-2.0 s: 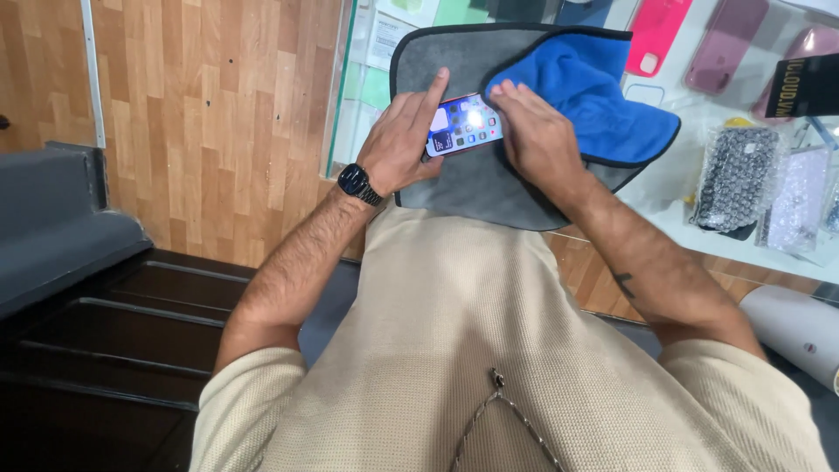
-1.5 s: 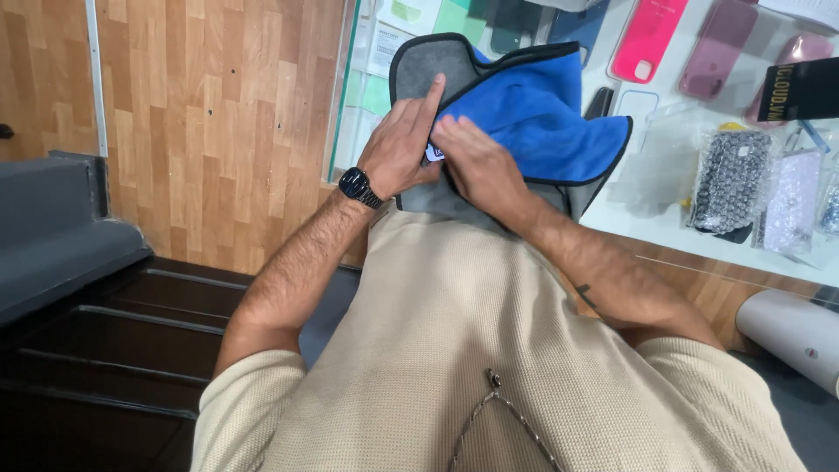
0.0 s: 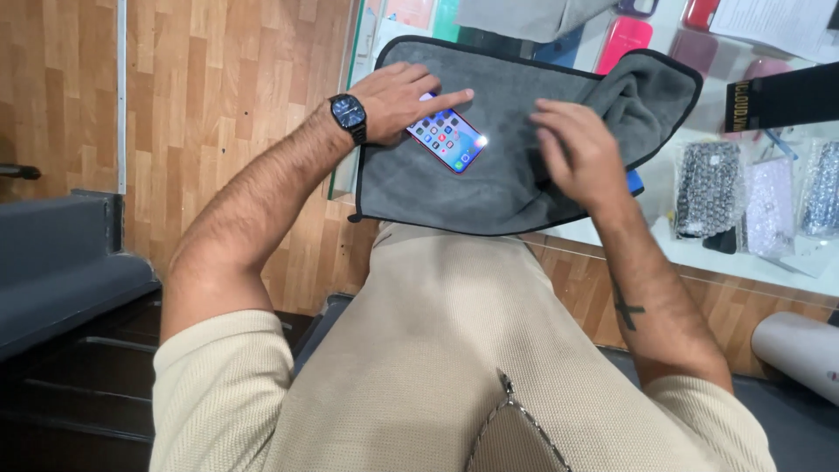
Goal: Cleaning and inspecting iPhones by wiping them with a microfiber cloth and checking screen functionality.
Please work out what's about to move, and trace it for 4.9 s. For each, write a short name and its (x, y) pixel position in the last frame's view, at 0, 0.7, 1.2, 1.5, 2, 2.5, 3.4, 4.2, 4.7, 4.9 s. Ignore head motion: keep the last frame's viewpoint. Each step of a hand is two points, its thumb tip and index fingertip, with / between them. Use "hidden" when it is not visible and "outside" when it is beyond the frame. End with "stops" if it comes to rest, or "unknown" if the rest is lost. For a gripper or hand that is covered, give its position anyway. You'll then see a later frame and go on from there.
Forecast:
red iPhone: (443, 134) (447, 114) (443, 114) (454, 139) (440, 130) (415, 122) (455, 124) (443, 121) stops
gray and blue microfiber cloth: (518, 134) (518, 134) (518, 134) (518, 134) (518, 134) (518, 134) (524, 140) (486, 133) stops
left hand: (412, 117)/(468, 94) (453, 162)/(415, 105) (459, 165)/(411, 102) (456, 183)/(427, 126) (421, 176)/(397, 134) (428, 170)/(376, 125) (449, 171)/(418, 123) stops
right hand: (551, 128)/(541, 112) (487, 137)/(478, 123) (481, 150)/(468, 126) (510, 101)/(505, 79) (517, 89)/(511, 71) (517, 89)/(512, 77) (644, 96)/(658, 95) (461, 130)/(456, 121) (466, 124)/(459, 114) (459, 136)/(451, 131)

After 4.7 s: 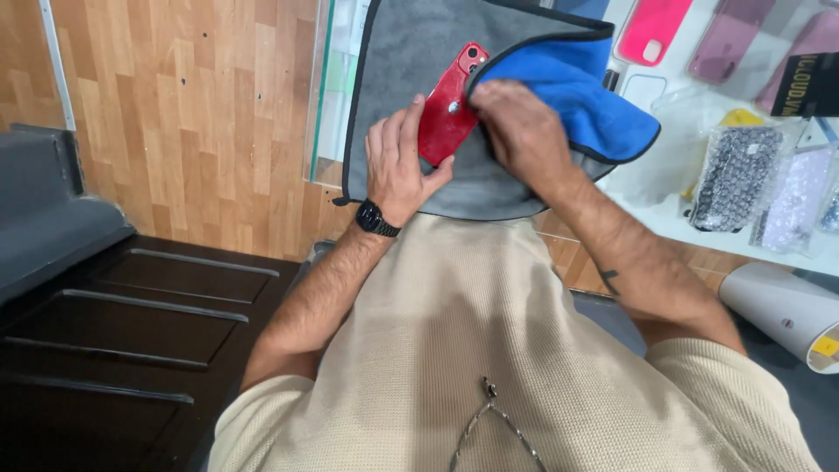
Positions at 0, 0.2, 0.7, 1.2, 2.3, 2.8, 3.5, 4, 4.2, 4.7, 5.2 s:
red iPhone: (455, 105) (449, 107) (449, 109) (447, 112) (445, 109) (439, 128) (447, 107) (449, 115) (453, 111) (452, 112) (442, 125)
right hand: (479, 115)/(471, 100) (469, 131)/(460, 122) (478, 109)/(471, 98) (467, 105)/(457, 96) (448, 141)/(436, 127) (450, 120)/(438, 104) (441, 151)/(428, 138) (469, 133)/(460, 114) (487, 139)/(475, 129) (474, 85)/(465, 63) (454, 99)/(441, 81)

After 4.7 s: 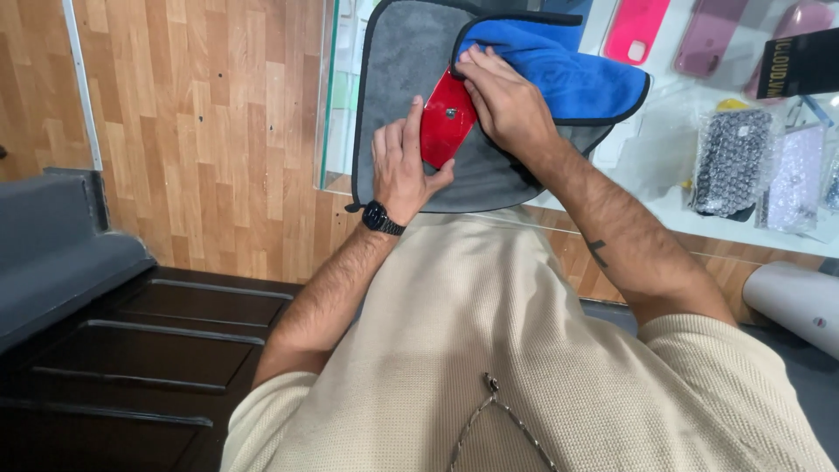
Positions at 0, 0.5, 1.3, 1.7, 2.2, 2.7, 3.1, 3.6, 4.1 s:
red iPhone: (451, 113) (443, 125) (457, 110) (443, 116) (441, 127) (429, 124) (447, 120) (454, 115) (444, 124)
gray and blue microfiber cloth: (496, 100) (487, 103) (514, 99) (487, 99) (482, 105) (470, 107) (483, 101) (498, 101) (491, 102)
right hand: (469, 85)/(459, 67) (452, 99)/(439, 84) (566, 48)/(557, 33) (465, 122)/(449, 99) (461, 128)/(445, 101) (456, 160)/(435, 136) (488, 134)/(465, 109) (509, 86)/(498, 60) (477, 130)/(460, 106)

